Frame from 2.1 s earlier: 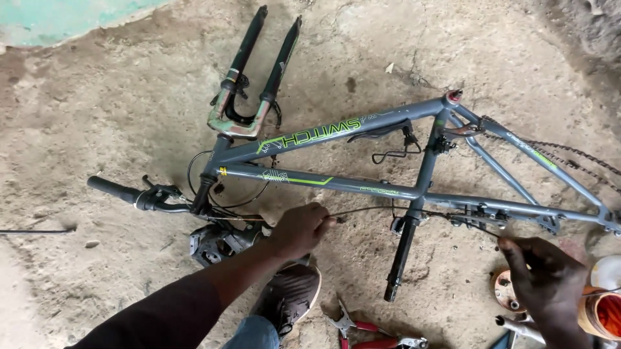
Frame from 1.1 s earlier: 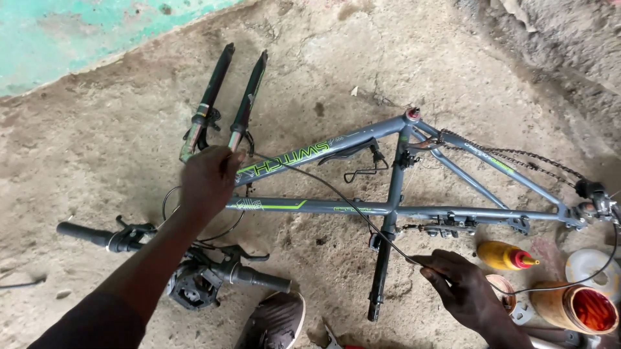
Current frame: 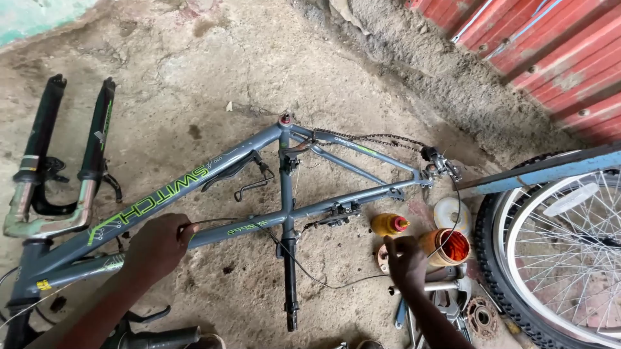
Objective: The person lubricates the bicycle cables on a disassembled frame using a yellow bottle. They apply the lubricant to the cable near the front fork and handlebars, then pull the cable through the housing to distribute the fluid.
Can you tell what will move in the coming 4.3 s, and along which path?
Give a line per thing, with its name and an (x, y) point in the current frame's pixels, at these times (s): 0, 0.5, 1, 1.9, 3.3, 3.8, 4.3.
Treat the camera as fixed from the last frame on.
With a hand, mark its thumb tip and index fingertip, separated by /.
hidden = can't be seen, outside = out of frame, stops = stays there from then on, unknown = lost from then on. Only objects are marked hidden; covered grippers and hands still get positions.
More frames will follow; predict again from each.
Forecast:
black bicycle cable with housing: (301, 267) (297, 269) (292, 265) (121, 290) outside outside outside
yellow lubricant bottle with red cap: (388, 225) (393, 219) (378, 224) (140, 208) outside outside outside
left hand: (195, 227)/(187, 236) (183, 237)/(179, 235) (197, 241)/(204, 231) (58, 298)/(107, 229) outside outside outside
right hand: (388, 239)/(391, 250) (383, 231)/(403, 218) (366, 239)/(388, 215) (173, 251)/(157, 200) outside outside outside

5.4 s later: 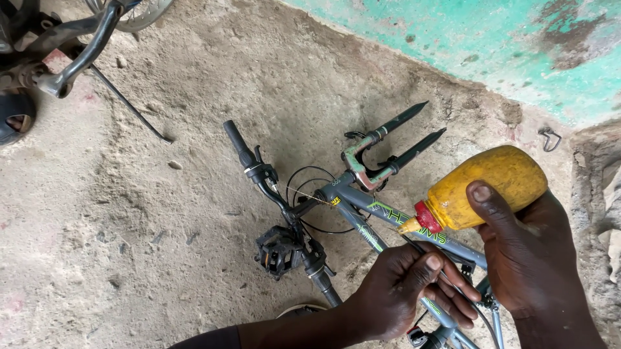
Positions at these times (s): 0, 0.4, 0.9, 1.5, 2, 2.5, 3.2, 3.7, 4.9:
black bicycle cable with housing: (457, 291) (439, 273) (433, 273) (432, 274) (431, 274) (427, 273) (391, 296) (404, 308) hidden
yellow lubricant bottle with red cap: (481, 190) (441, 175) (432, 171) (432, 172) (431, 171) (424, 172) (392, 202) (425, 249) (406, 271)
left hand: (435, 255)/(458, 283) (402, 230)/(423, 250) (393, 227)/(416, 248) (393, 228)/(416, 249) (394, 228)/(415, 251) (389, 227)/(409, 249) (383, 267)/(391, 288) (391, 293)/(400, 287) (417, 279)/(409, 240)
right hand: (483, 194)/(483, 179) (451, 169)/(444, 163) (434, 172)/(432, 166) (433, 170)/(435, 157) (432, 170)/(432, 159) (426, 170)/(426, 158) (408, 197)/(392, 200) (444, 253)/(414, 242) (377, 307)/(448, 272)

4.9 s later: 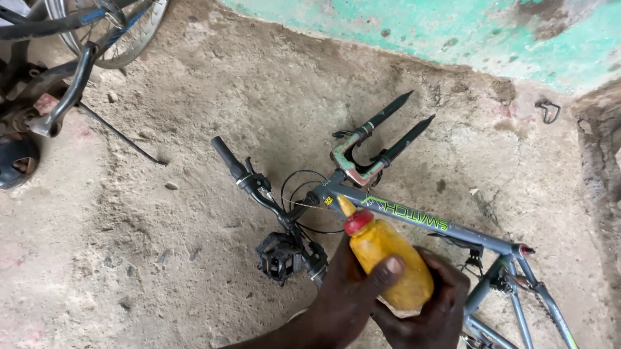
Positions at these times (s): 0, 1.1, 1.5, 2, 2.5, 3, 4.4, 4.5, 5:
yellow lubricant bottle with red cap: (388, 260) (232, 191) (250, 176) (252, 177) (254, 177) (252, 176) (271, 176) (268, 177) (264, 176)
left hand: (392, 265)/(386, 230) (220, 187)/(213, 179) (250, 177)/(230, 162) (256, 178)/(234, 161) (258, 179)/(235, 160) (257, 179)/(234, 157) (273, 182)/(254, 152) (269, 181)/(252, 155) (265, 179)/(246, 155)
right hand: (368, 298)/(430, 257) (407, 217)/(408, 207) (408, 221)/(408, 206) (408, 223)/(409, 208) (406, 223)/(406, 209) (406, 223)/(405, 211) (407, 226)/(408, 215) stops

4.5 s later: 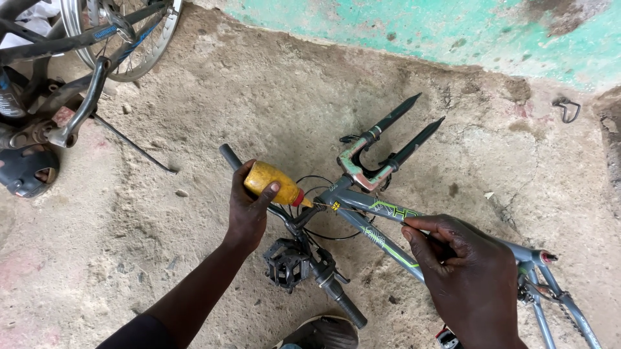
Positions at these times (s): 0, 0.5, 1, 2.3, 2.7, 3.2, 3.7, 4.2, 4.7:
yellow lubricant bottle with red cap: (274, 184) (270, 183) (277, 181) (296, 179) (305, 182) (320, 179) (340, 182) stops
left hand: (274, 189)/(258, 163) (270, 187)/(253, 163) (276, 186)/(261, 159) (295, 186)/(280, 152) (307, 188)/(290, 151) (321, 189)/(305, 144) (340, 195)/(323, 143) (354, 200)/(334, 140) (351, 200)/(330, 138)

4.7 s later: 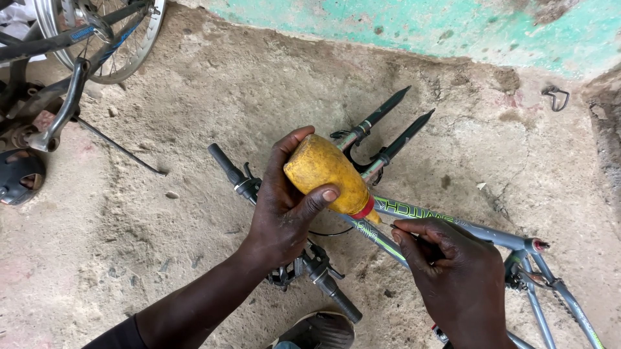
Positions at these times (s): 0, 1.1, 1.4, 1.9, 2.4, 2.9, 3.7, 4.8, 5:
black bicycle cable with housing: (396, 227) (398, 228) (399, 230) (421, 245) (412, 240) (410, 239) stops
yellow lubricant bottle with red cap: (330, 177) (286, 178) (280, 184) (297, 186) (326, 190) (346, 191) (359, 187) (308, 185) (293, 184)
left hand: (336, 195)/(314, 133) (284, 182)/(273, 152) (276, 186)/(267, 161) (292, 187)/(285, 161) (317, 193)/(316, 162) (343, 200)/(332, 156) (369, 215)/(353, 142) (313, 197)/(296, 152) (295, 191)/(280, 155)
right hand: (400, 241)/(401, 226) (404, 241)/(405, 227) (407, 243)/(406, 229) (433, 262)/(433, 253) (423, 257)/(422, 247) (418, 256)/(418, 246) stops

